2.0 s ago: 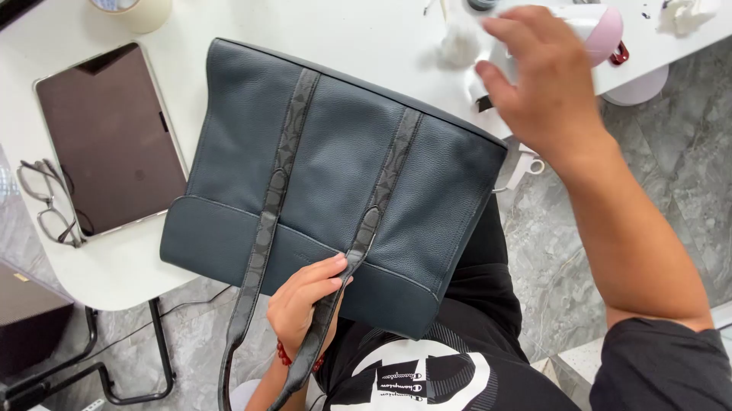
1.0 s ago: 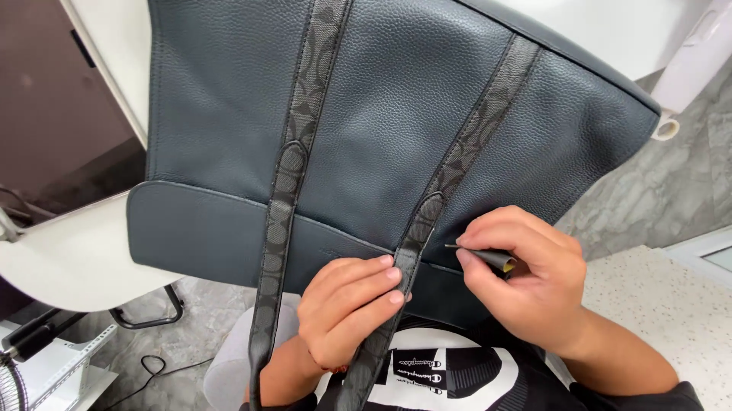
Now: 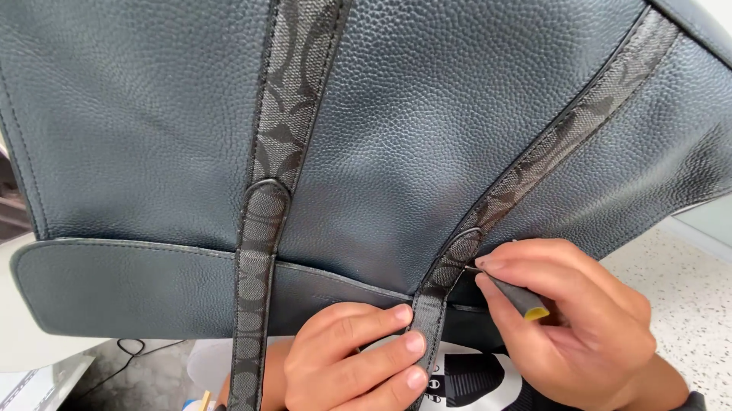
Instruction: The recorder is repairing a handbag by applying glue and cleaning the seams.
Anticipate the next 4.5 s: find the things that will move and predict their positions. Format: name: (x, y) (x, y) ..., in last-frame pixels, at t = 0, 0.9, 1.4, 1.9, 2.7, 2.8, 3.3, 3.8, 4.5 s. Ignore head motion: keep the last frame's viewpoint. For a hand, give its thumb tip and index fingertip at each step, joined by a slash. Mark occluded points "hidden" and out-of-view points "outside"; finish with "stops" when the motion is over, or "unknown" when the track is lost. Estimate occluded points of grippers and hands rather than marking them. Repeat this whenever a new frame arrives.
dark blue leather handbag with patterned straps: (366, 171) (364, 176) (363, 180) (374, 176) (380, 186) (381, 187) (378, 184) (371, 187) (369, 187)
folded black and yellow sandpaper: (518, 296) (499, 293) (538, 290) (500, 258) (493, 278) (481, 297) stops
left hand: (404, 368)/(418, 365) (414, 375)/(423, 375) (412, 376)/(410, 364) (420, 317)/(434, 294) (433, 342)/(448, 334) (433, 344)/(451, 337) (431, 344)/(450, 336) (439, 347)/(444, 335) (431, 352)/(437, 338)
right hand: (483, 277)/(503, 256) (501, 292)/(495, 273) (516, 278)/(530, 263) (498, 263)/(507, 250) (502, 283)/(505, 277) (496, 292)/(494, 279) (499, 287)/(495, 267) (494, 285)/(490, 267) (495, 287)/(498, 264)

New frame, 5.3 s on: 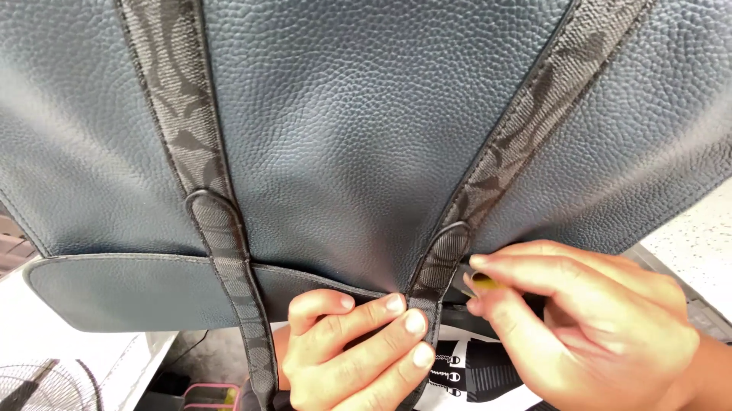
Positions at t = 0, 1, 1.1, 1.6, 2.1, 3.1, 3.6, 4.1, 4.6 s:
dark blue leather handbag with patterned straps: (343, 174) (334, 169) (334, 169) (336, 170) (336, 174) (332, 178) stops
folded black and yellow sandpaper: (472, 279) (465, 280) (501, 265) (476, 260) (471, 273) (475, 271) (493, 251) (485, 255) (498, 227)
left hand: (407, 355)/(421, 347) (407, 356)/(414, 346) (407, 355)/(412, 347) (409, 358)/(415, 345) (402, 354)/(416, 350) (394, 363)/(410, 352) (387, 357)/(405, 348) (382, 349)/(391, 342) (366, 322)/(366, 333)
right hand: (483, 278)/(488, 256) (477, 286)/(475, 258) (509, 264)/(511, 246) (490, 259)/(490, 243) (472, 277)/(476, 255) (482, 273)/(484, 261) (497, 255)/(501, 243) (486, 257)/(488, 247) (493, 235)/(501, 236)

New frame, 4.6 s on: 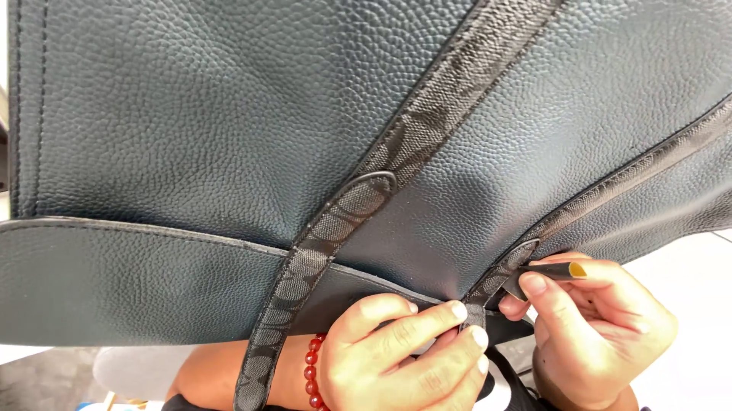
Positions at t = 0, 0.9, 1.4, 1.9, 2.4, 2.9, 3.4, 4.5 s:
dark blue leather handbag with patterned straps: (440, 192) (455, 195) (456, 194) (457, 192) (455, 193) (457, 193) (450, 195) (445, 194)
folded black and yellow sandpaper: (546, 272) (535, 307) (549, 299) (532, 308) (540, 300) (538, 324) (543, 310) (541, 322)
left hand: (461, 345)/(475, 358) (489, 362)/(506, 372) (492, 377)/(517, 378) (488, 374)/(519, 378) (497, 382)/(517, 381) (495, 377)/(517, 382) (477, 385)/(513, 380) (469, 384)/(509, 380)
right hand: (536, 277)/(548, 280) (536, 313)/(546, 299) (547, 307)/(558, 292) (537, 313)/(543, 293) (548, 307)/(555, 289) (540, 327)/(544, 305) (550, 317)/(554, 298) (549, 325)/(550, 307)

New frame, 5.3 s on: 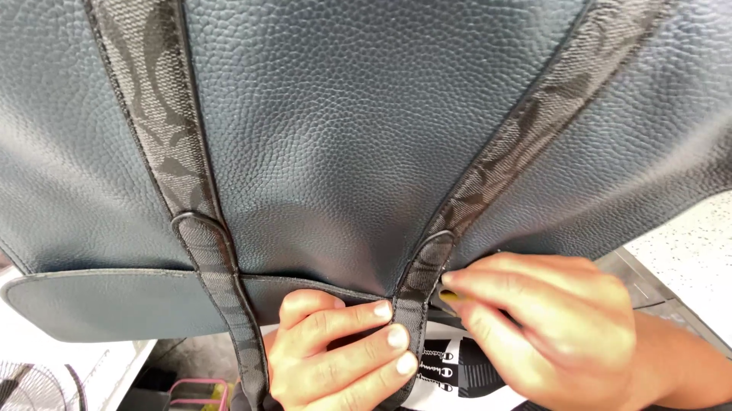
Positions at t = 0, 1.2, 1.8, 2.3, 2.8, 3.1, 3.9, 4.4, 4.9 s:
folded black and yellow sandpaper: (445, 293) (448, 292) (440, 300) (449, 268) (444, 282) (446, 282) (488, 293) (472, 282) (474, 291)
left hand: (384, 367)/(407, 356) (394, 370)/(403, 355) (394, 366)/(403, 351) (392, 366)/(404, 348) (396, 372)/(406, 350) (396, 366)/(406, 348) (396, 371)/(404, 354) (409, 344)/(416, 322) (405, 354)/(412, 335)
right hand: (464, 299)/(458, 276) (461, 298)/(460, 268) (456, 299)/(449, 275) (460, 271)/(462, 251) (464, 284)/(455, 265) (462, 281)/(456, 262) (490, 298)/(489, 269) (473, 274)/(469, 254) (477, 277)/(467, 254)

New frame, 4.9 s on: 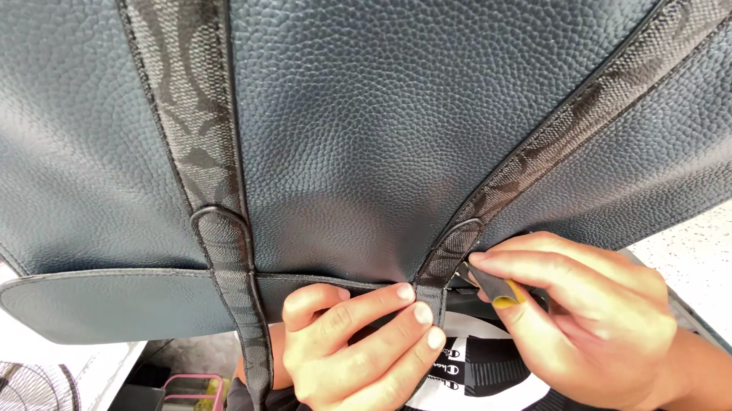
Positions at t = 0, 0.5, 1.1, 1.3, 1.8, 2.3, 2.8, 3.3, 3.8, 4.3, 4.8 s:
dark blue leather handbag with patterned straps: (349, 175) (348, 171) (345, 172) (347, 168) (346, 167) (346, 164) (342, 166) (339, 170) (336, 168) (335, 170) (330, 176)
folded black and yellow sandpaper: (495, 288) (490, 286) (500, 303) (493, 302) (501, 294) (496, 303) (488, 305) (493, 286) (487, 286) (508, 268) (552, 301)
left hand: (424, 355)/(432, 335) (421, 353)/(435, 338) (419, 359)/(436, 347) (412, 354)/(438, 344) (411, 354)/(437, 347) (414, 352)/(439, 342) (411, 361)/(437, 343) (409, 361)/(435, 343) (409, 359)/(435, 344) (421, 363)/(435, 348) (413, 371)/(424, 351)
right hand: (498, 273)/(489, 249) (497, 276)/(487, 250) (513, 292)/(493, 266) (509, 290)/(490, 264) (504, 287)/(498, 259) (498, 293)/(488, 269) (499, 299)/(488, 273) (497, 283)/(491, 255) (490, 283)/(486, 255) (511, 273)/(505, 245) (512, 284)/(545, 252)

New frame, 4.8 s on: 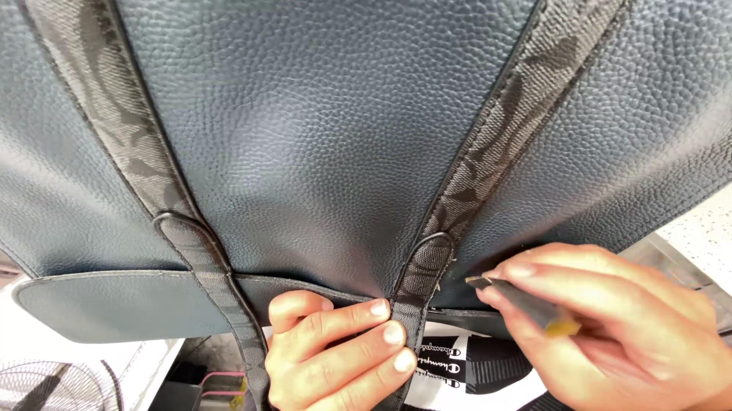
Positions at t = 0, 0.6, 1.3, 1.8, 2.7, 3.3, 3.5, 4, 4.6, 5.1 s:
dark blue leather handbag with patterned straps: (318, 183) (314, 175) (313, 185) (308, 191) (305, 200) (276, 223) (250, 242) (204, 294) (326, 311) (442, 388)
folded black and yellow sandpaper: (532, 306) (518, 353) (480, 360) (452, 386) (489, 327) (405, 371) (387, 371) outside (719, 163) (576, 375)
left hand: (394, 373)/(404, 353) (382, 396)/(386, 379) outside/(379, 384) (374, 408)/(374, 391) outside/(371, 396) outside outside outside (245, 333)/(223, 340) (367, 334)/(350, 326)
right hand: (495, 289)/(522, 256) (470, 314)/(489, 284) (465, 318)/(456, 296) (463, 342)/(431, 329) (502, 395)/(503, 334) (438, 403)/(407, 381) (412, 384)/(385, 393) outside outside/(690, 195) (584, 386)/(584, 367)

